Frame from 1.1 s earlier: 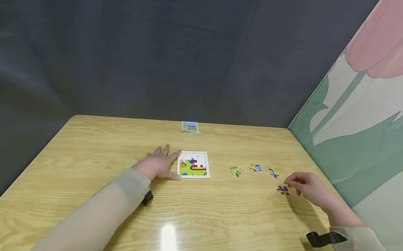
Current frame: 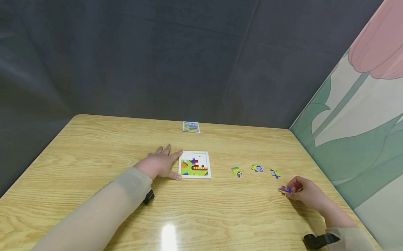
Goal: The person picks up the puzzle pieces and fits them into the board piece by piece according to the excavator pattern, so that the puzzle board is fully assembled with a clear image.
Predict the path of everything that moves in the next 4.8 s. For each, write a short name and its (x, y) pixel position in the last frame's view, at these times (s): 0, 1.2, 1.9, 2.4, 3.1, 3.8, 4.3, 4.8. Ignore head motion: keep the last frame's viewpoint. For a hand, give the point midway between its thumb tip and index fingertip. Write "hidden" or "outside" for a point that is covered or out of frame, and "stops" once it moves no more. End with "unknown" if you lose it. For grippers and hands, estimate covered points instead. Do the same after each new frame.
red and purple puzzle piece: (285, 190) (237, 171) (206, 160) (202, 161) stops
right hand: (292, 192) (246, 169) (215, 158) (209, 159) (208, 161) (209, 159) (232, 157) (243, 168)

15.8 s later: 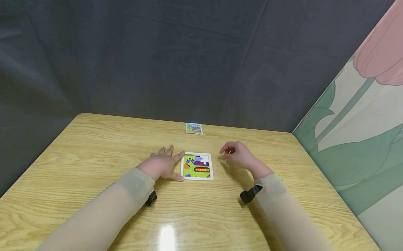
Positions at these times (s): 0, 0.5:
right hand: (227, 155) (268, 159)

